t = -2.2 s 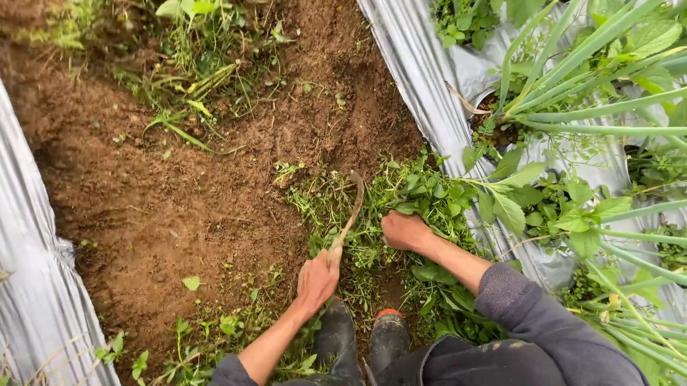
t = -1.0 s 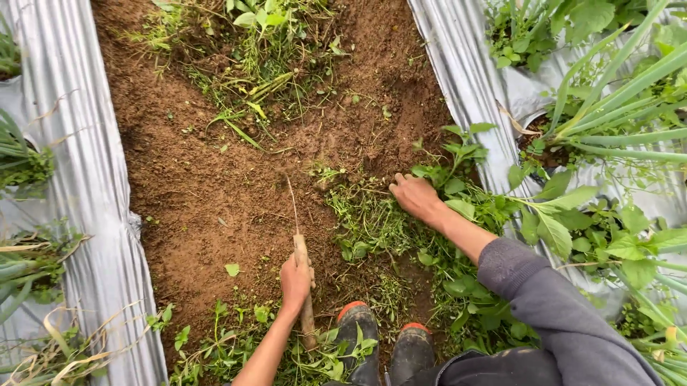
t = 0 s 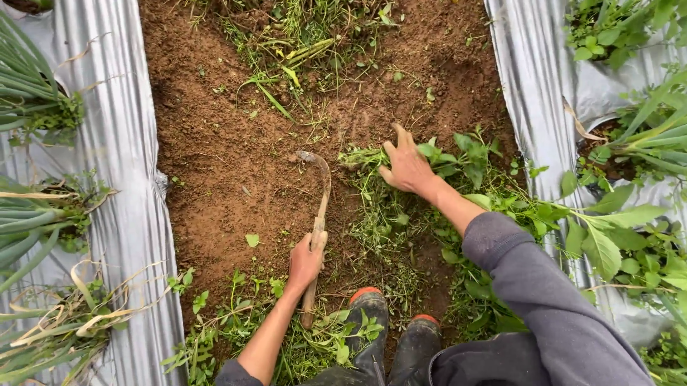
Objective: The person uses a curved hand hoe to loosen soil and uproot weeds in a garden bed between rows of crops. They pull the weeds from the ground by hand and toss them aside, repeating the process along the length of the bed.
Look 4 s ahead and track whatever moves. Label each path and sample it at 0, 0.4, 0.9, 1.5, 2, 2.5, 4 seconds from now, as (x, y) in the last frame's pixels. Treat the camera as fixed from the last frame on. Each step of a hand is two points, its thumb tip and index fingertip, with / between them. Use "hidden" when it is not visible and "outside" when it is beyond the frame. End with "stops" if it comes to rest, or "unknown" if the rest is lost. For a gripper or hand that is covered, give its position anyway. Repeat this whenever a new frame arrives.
curved hand hoe with wooden handle: (319, 225) (320, 223) (319, 223) (317, 224) (320, 223) (323, 222) (391, 244)
bunch of leafy weeds: (419, 166) (422, 184) (436, 216) (286, 67) (231, 51) stops
left hand: (325, 236)/(324, 252) (325, 237)/(322, 253) (325, 239)/(322, 251) (323, 241)/(320, 250) (325, 243)/(323, 253) (329, 241)/(322, 248) (378, 265)/(362, 275)
right hand: (380, 171)/(385, 158) (366, 239)/(360, 176) (390, 244)/(374, 228) (271, 23)/(278, 26) (388, 261)/(381, 205) (406, 238)/(399, 232) (482, 214)/(488, 212)

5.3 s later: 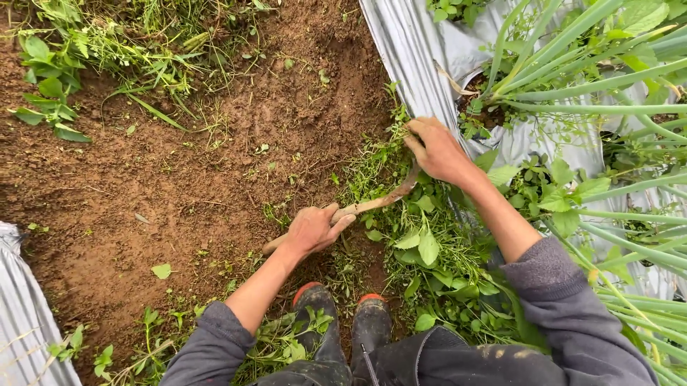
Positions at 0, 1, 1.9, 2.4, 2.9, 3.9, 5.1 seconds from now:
curved hand hoe with wooden handle: (352, 210) (245, 210) stops
left hand: (350, 221)/(333, 227) (254, 226)/(244, 248) stops
right hand: (409, 142)/(408, 145) (412, 162)/(417, 136) (370, 179)/(371, 156) (365, 197)/(376, 202) (348, 239)/(351, 237) (329, 243)/(344, 240) (379, 162)/(376, 166)

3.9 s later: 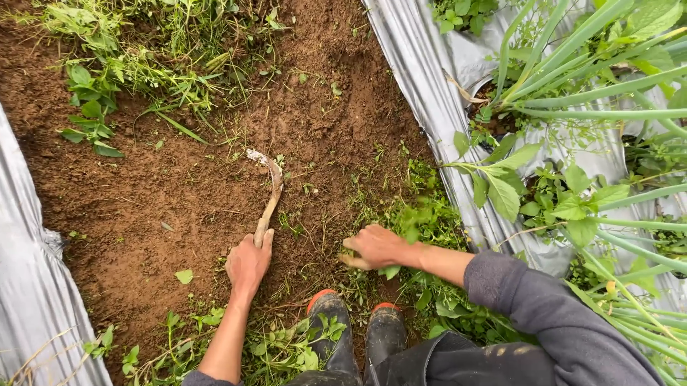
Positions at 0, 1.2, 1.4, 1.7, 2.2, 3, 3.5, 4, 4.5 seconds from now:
small tuft of weeds: hidden hidden hidden hidden hidden (361, 228) (364, 187) (371, 158) (363, 193)
right hand: (342, 253)/(358, 251) (391, 173)/(388, 177) (386, 187)/(384, 185) (373, 171)/(366, 168) (366, 194)/(371, 187) (352, 235)/(367, 247) (368, 191)/(353, 185) (370, 161)/(369, 159) (365, 191)/(355, 188)

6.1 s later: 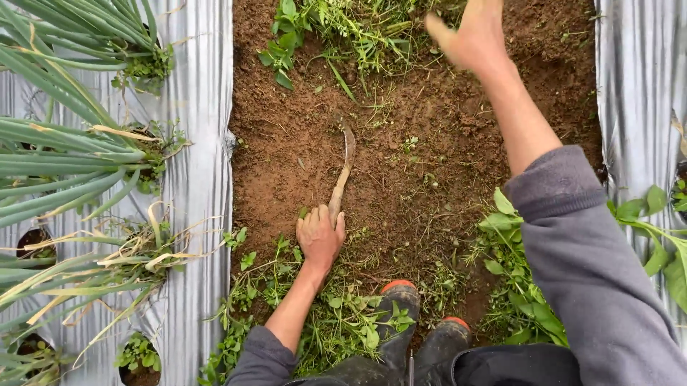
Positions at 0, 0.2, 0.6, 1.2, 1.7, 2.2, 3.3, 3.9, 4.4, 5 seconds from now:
curved hand hoe with wooden handle: (338, 191) (338, 191) (339, 189) (358, 217) (354, 215) (366, 219) (372, 173) (347, 149) (399, 192) (408, 219)
left hand: (341, 213)/(332, 214) (346, 214)/(331, 215) (346, 214)/(330, 214) (356, 244)/(347, 240) (355, 243)/(343, 241) (361, 247)/(358, 241) (371, 181)/(346, 179) (353, 164)/(328, 166) (395, 209)/(386, 215) (406, 237)/(396, 251)

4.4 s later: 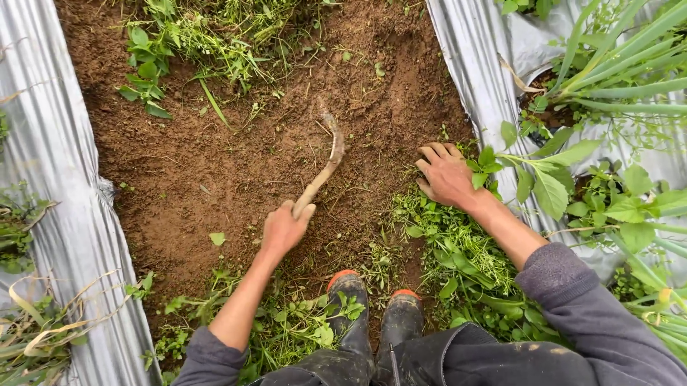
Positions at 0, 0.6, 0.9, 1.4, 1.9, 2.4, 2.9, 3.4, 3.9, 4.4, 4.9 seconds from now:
curved hand hoe with wooden handle: (309, 193) (328, 216) (328, 207) (331, 233) (233, 153) (212, 145) (240, 141) (273, 166) stops
broad-leaved weed bunch: (539, 166) (539, 166) (539, 166) (539, 166) (539, 166) (539, 166) (539, 166) (539, 166) (528, 186) (496, 189) (487, 172)
left hand: (309, 211)/(304, 219) (330, 234)/(327, 250) (329, 224)/(329, 238) (322, 253)/(320, 268) (240, 169)/(225, 166) (215, 166)/(198, 163) (249, 161)/(230, 169) (281, 187)/(266, 189) stops
right hand: (419, 181)/(424, 168) (420, 182)/(425, 170) (420, 182)/(423, 168) (418, 177)/(421, 170) (420, 177)/(423, 170) (420, 177)/(423, 170) (419, 175)/(422, 170) (405, 199)/(413, 196) (466, 186)/(473, 190) (456, 189)/(460, 180) (447, 158)/(448, 163)

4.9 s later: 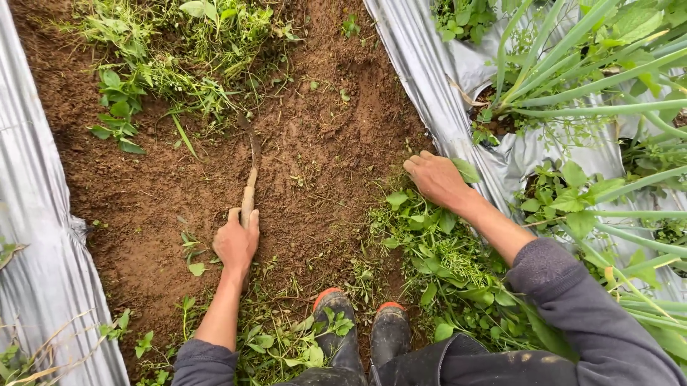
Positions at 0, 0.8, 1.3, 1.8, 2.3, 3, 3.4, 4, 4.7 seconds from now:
broad-leaved weed bunch: (451, 182) (447, 193) (433, 191) (416, 227) (390, 219) (385, 208) (379, 238) (355, 283) (361, 224)
right hand: (413, 171)/(415, 176) (414, 177)/(417, 188) (424, 160)/(427, 163) (413, 201)/(397, 200) (405, 210)/(410, 214) (398, 219)/(416, 224) (399, 245)/(412, 241) (377, 288)/(381, 280) (394, 219)/(384, 222)

